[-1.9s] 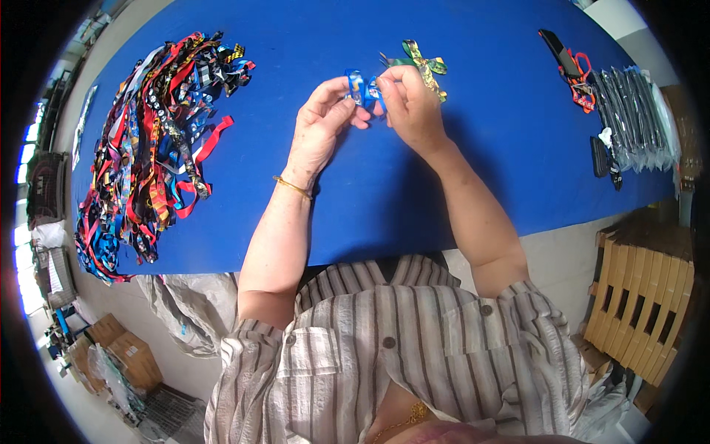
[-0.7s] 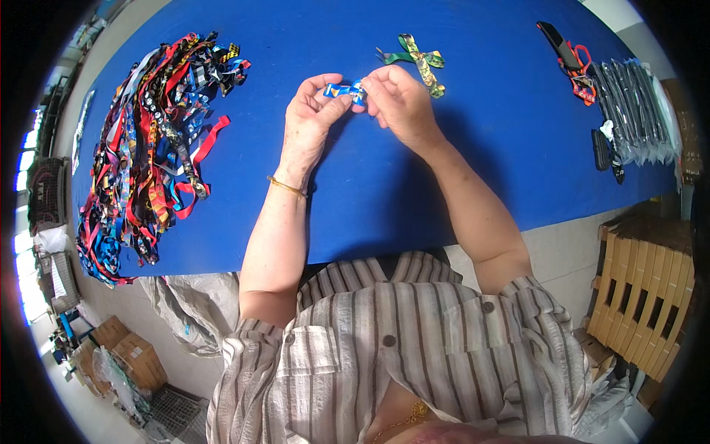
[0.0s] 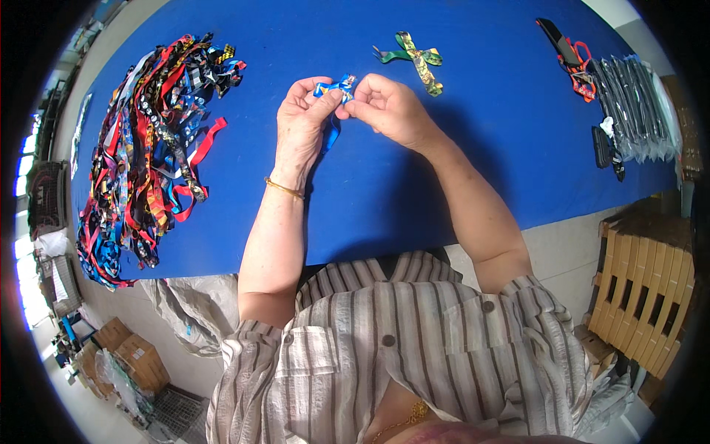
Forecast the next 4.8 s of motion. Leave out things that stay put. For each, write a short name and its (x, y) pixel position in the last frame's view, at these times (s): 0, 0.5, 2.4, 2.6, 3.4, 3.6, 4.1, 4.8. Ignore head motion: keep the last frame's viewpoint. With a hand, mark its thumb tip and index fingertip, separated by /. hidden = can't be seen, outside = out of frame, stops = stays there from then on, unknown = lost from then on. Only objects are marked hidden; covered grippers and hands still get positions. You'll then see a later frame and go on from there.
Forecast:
blue patterned ribbon bow: (337, 90) (344, 96) (344, 101) (352, 96) (344, 87) (347, 89) (346, 94) (367, 116)
left hand: (335, 90)/(329, 78) (341, 96)/(337, 84) (346, 99)/(339, 87) (332, 87)/(340, 89) (317, 82)/(322, 84) (331, 83)/(335, 87) (341, 90)/(346, 90) (366, 107)/(367, 109)
right hand: (347, 107)/(353, 105) (359, 92)/(356, 90) (355, 94)/(355, 91) (359, 84)/(358, 87) (365, 78)/(365, 85) (364, 78)/(364, 87) (358, 86)/(360, 92) (358, 94)/(356, 92)

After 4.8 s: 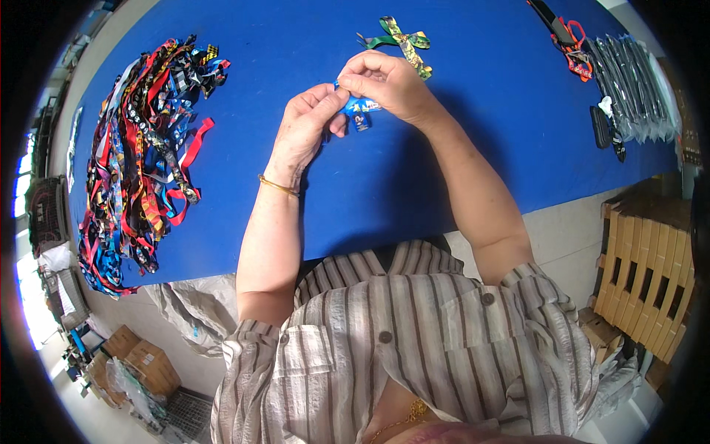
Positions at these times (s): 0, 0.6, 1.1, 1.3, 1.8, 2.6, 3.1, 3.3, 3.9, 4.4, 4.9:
blue patterned ribbon bow: (354, 104) (345, 97) (335, 86) (335, 87) (339, 89) (334, 87) (334, 84) (340, 77) (335, 85) (351, 94) (339, 88)
left hand: (352, 96)/(354, 97) (339, 87)/(349, 88) (322, 78)/(333, 77) (326, 82)/(334, 78) (332, 85)/(338, 81) (319, 80)/(323, 83) (316, 79)/(316, 83) (309, 76)/(306, 75) (325, 83)/(336, 83) (348, 95)/(352, 102) (334, 88)/(332, 93)
right hand: (343, 83)/(342, 81) (350, 73)/(345, 70) (349, 83)/(342, 74) (350, 80)/(340, 73) (362, 68)/(354, 54) (342, 79)/(340, 78) (346, 74)/(345, 77) (352, 68)/(353, 71) (356, 60)/(350, 62) (345, 80)/(343, 79) (344, 86)/(345, 82)

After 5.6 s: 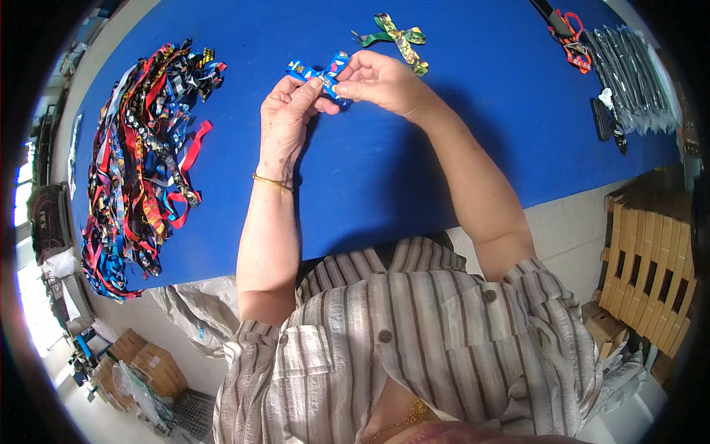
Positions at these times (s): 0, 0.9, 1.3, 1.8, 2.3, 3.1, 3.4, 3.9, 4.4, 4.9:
blue patterned ribbon bow: (324, 79) (347, 96) (348, 98) (346, 95) (345, 97) (398, 41) (398, 39) (395, 41) outside outside
green and yellow ribbon bow: (398, 37) (398, 37) (398, 37) (398, 37) (398, 37) (398, 37) (398, 37) (384, 34) outside outside
left hand: (315, 79)/(321, 81) (328, 93)/(329, 84) (338, 108)/(340, 90) (338, 115)/(339, 91) (329, 105)/(333, 86) (333, 104)/(337, 90) (334, 105)/(337, 89) (336, 109)/(338, 91) (368, 107)/(370, 86) (392, 95)/(389, 88)
right hand: (340, 84)/(339, 80) (358, 72)/(369, 72) (352, 77)/(364, 73) (348, 73)/(360, 67) (350, 89)/(352, 82) (408, 33)/(414, 30) (408, 33)/(414, 29) (403, 34)/(404, 26) outside outside

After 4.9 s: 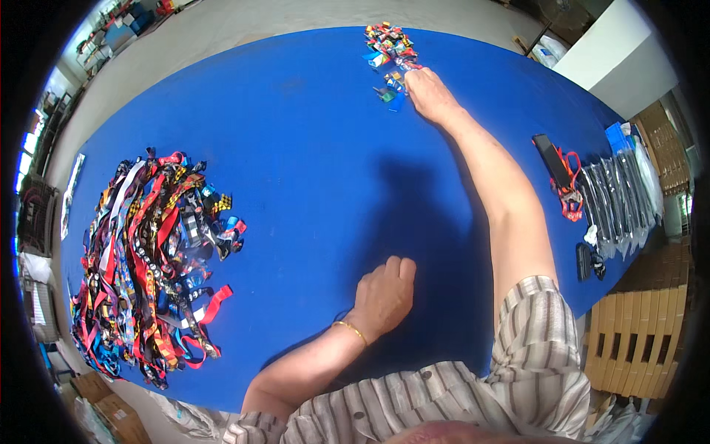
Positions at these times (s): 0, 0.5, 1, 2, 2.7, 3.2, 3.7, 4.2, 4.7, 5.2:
blue patterned ribbon bow: (402, 85) (399, 68) (400, 65) (404, 67) (401, 67) (396, 68) (404, 65) stops
green and yellow ribbon bow: (393, 87) (392, 68) stops
left hand: (403, 279)/(403, 275) (406, 285)/(405, 284) (404, 287)/(406, 281) (404, 285)/(405, 282) (404, 286)/(404, 282) (404, 287)/(404, 281) (405, 284)/(404, 281) (406, 270)/(402, 265) (398, 267)/(397, 260) (394, 276)/(393, 272)
right hand: (412, 86)/(411, 84) (411, 69)/(411, 68) (408, 61)/(409, 61) (409, 82)/(405, 78) (396, 79)/(399, 66) (399, 78)/(401, 65) (401, 80)/(402, 71) (396, 133)/(403, 117) (379, 197)/(387, 172) (380, 208)/(382, 192)

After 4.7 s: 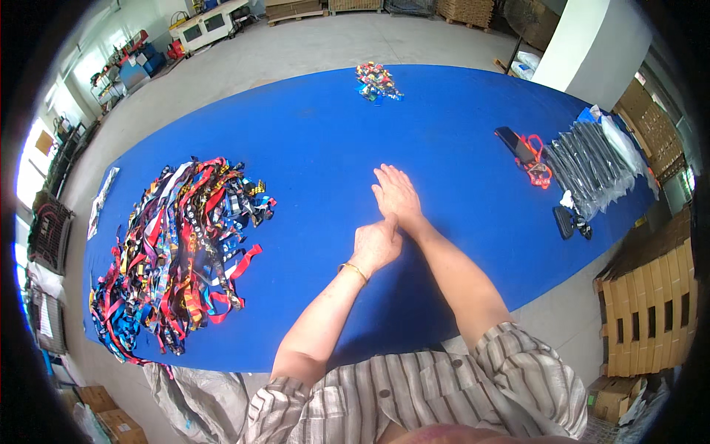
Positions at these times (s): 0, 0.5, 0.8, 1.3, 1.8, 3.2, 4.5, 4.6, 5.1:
left hand: (393, 233)/(392, 228) (391, 241)/(390, 238) (391, 241)/(389, 236) (391, 241)/(390, 237) (391, 242)/(391, 237) (392, 242)/(392, 238) outside/(219, 443) outside outside
right hand: (375, 186)/(380, 169) (376, 192)/(377, 182) (380, 192)/(377, 184) (382, 192)/(378, 185) (385, 192)/(379, 186) stops

